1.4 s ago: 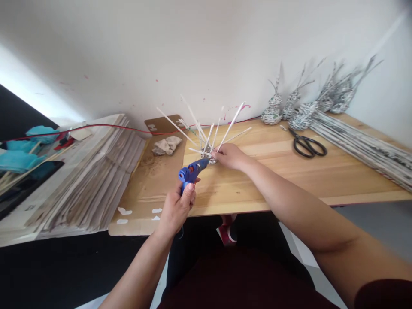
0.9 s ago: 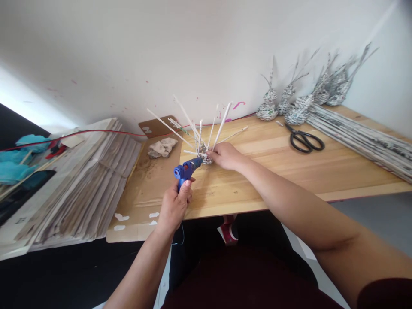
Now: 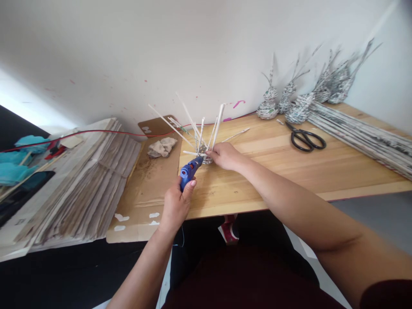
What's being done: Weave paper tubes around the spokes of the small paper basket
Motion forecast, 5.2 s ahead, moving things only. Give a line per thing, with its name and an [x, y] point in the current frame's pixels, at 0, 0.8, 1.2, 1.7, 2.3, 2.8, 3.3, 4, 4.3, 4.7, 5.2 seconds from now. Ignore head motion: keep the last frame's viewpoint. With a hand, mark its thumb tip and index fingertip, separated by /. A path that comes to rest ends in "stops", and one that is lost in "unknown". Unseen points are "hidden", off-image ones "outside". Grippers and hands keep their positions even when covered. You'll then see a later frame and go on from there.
blue hot glue gun: [189, 171] [197, 179] [147, 212] [143, 193] [140, 195] stops
left hand: [193, 180]/[192, 178] [199, 187]/[192, 183] [145, 222]/[138, 206] [136, 204]/[137, 191] [200, 157]/[196, 151] [205, 156]/[194, 144] [206, 157]/[200, 151] [208, 160]/[201, 153] [208, 159]/[201, 153] [205, 155]/[200, 154] [203, 155]/[200, 153]

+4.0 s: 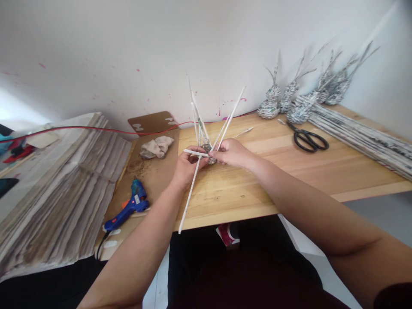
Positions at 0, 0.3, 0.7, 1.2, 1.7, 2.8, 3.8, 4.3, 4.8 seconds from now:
left hand: [212, 161]/[203, 153] [212, 161]/[203, 154] [209, 156]/[203, 155] [206, 156]/[202, 153] [201, 155]/[198, 152] [208, 156]/[203, 147] [200, 152]/[199, 146] [205, 160]/[207, 156] [205, 157]/[204, 158]
right hand: [208, 154]/[212, 159] [208, 155]/[212, 158] [207, 154]/[211, 158] [210, 153]/[214, 157] [223, 137]/[216, 135] [208, 153]/[210, 157] [209, 155]/[213, 158] [209, 157]/[213, 159] [211, 162]/[213, 162]

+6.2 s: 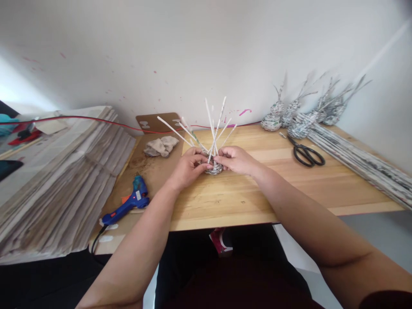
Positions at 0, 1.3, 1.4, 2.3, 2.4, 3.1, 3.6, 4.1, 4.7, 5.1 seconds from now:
small woven paper basket with spokes: [214, 166] [210, 162] [211, 161] [216, 154] [216, 152] [217, 151] [215, 166] [210, 163] [200, 166] [195, 175]
left hand: [212, 165]/[211, 165] [201, 157]/[205, 152] [201, 155]/[205, 152] [206, 160]/[209, 152] [206, 159]/[210, 154] [206, 157]/[210, 157] [209, 161]/[205, 158] [201, 157]/[195, 151] [194, 157]/[189, 152] [191, 158]/[192, 154]
right hand: [213, 159]/[219, 163] [211, 168]/[214, 164] [212, 167]/[214, 163] [230, 147]/[228, 144] [228, 145]/[227, 143] [224, 147]/[222, 146] [219, 160]/[220, 160] [220, 150]/[221, 151] [218, 152]/[221, 153] [215, 160]/[211, 163]

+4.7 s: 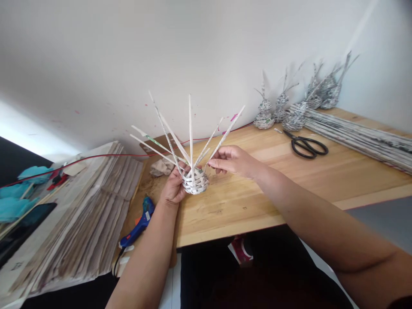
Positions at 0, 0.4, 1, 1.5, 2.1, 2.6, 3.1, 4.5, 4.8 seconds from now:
small woven paper basket with spokes: [195, 180] [191, 190] [206, 176] [204, 171] [205, 172] [205, 171] [206, 172] [207, 175] [207, 177]
left hand: [188, 173]/[185, 168] [184, 175]/[188, 169] [194, 172]/[190, 169] [199, 167]/[196, 164] [200, 168]/[201, 165] [198, 166]/[197, 164] [199, 167]/[198, 165] [201, 170]/[203, 168] [201, 171]/[203, 169]
right hand: [207, 165]/[211, 165] [206, 173]/[205, 175] [217, 171]/[215, 173] [209, 167]/[209, 164] [208, 174]/[206, 172] [209, 173]/[212, 166] [208, 177]/[212, 169] [210, 166]/[214, 173] [207, 178]/[212, 179]

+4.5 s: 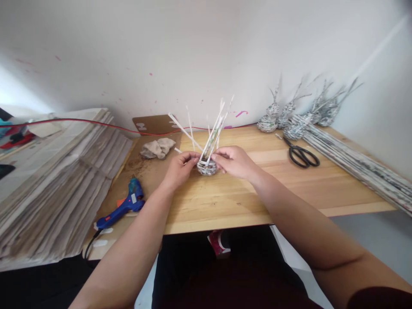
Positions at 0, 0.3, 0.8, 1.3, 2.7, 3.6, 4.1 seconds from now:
left hand: [201, 160]/[202, 158] [201, 161]/[202, 159] [201, 164]/[203, 162] [202, 166]/[203, 164] [207, 165]/[200, 166] [207, 165]/[201, 168] [208, 167]/[203, 169]
right hand: [211, 157]/[214, 165] [206, 169]/[211, 170] [206, 166]/[210, 167] [207, 165]/[206, 166] [214, 154]/[214, 158] [211, 160]/[214, 161] [210, 170]/[210, 168]

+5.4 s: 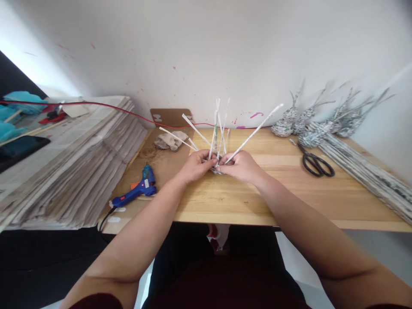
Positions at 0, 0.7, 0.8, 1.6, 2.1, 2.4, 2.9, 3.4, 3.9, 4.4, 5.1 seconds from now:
blue hot glue gun: [143, 186] [143, 186] [143, 186] [143, 186] [143, 186] [143, 187] [127, 187] [199, 201] [202, 193] stops
left hand: [220, 161]/[216, 163] [217, 163]/[219, 158] [216, 162]/[219, 158] [188, 165]/[190, 156] [125, 197]/[123, 191] [138, 197]/[130, 187] [136, 203]/[123, 195] [200, 213]/[197, 199] [203, 201]/[198, 195] [199, 202]/[197, 193] [198, 201]/[195, 192]
right hand: [216, 169]/[220, 170] [218, 168]/[222, 168] [218, 168]/[221, 168] [220, 166]/[220, 168] [218, 166]/[220, 169] [215, 171]/[221, 170] [217, 174]/[220, 170] [218, 177]/[220, 170] [217, 178]/[219, 170] stops

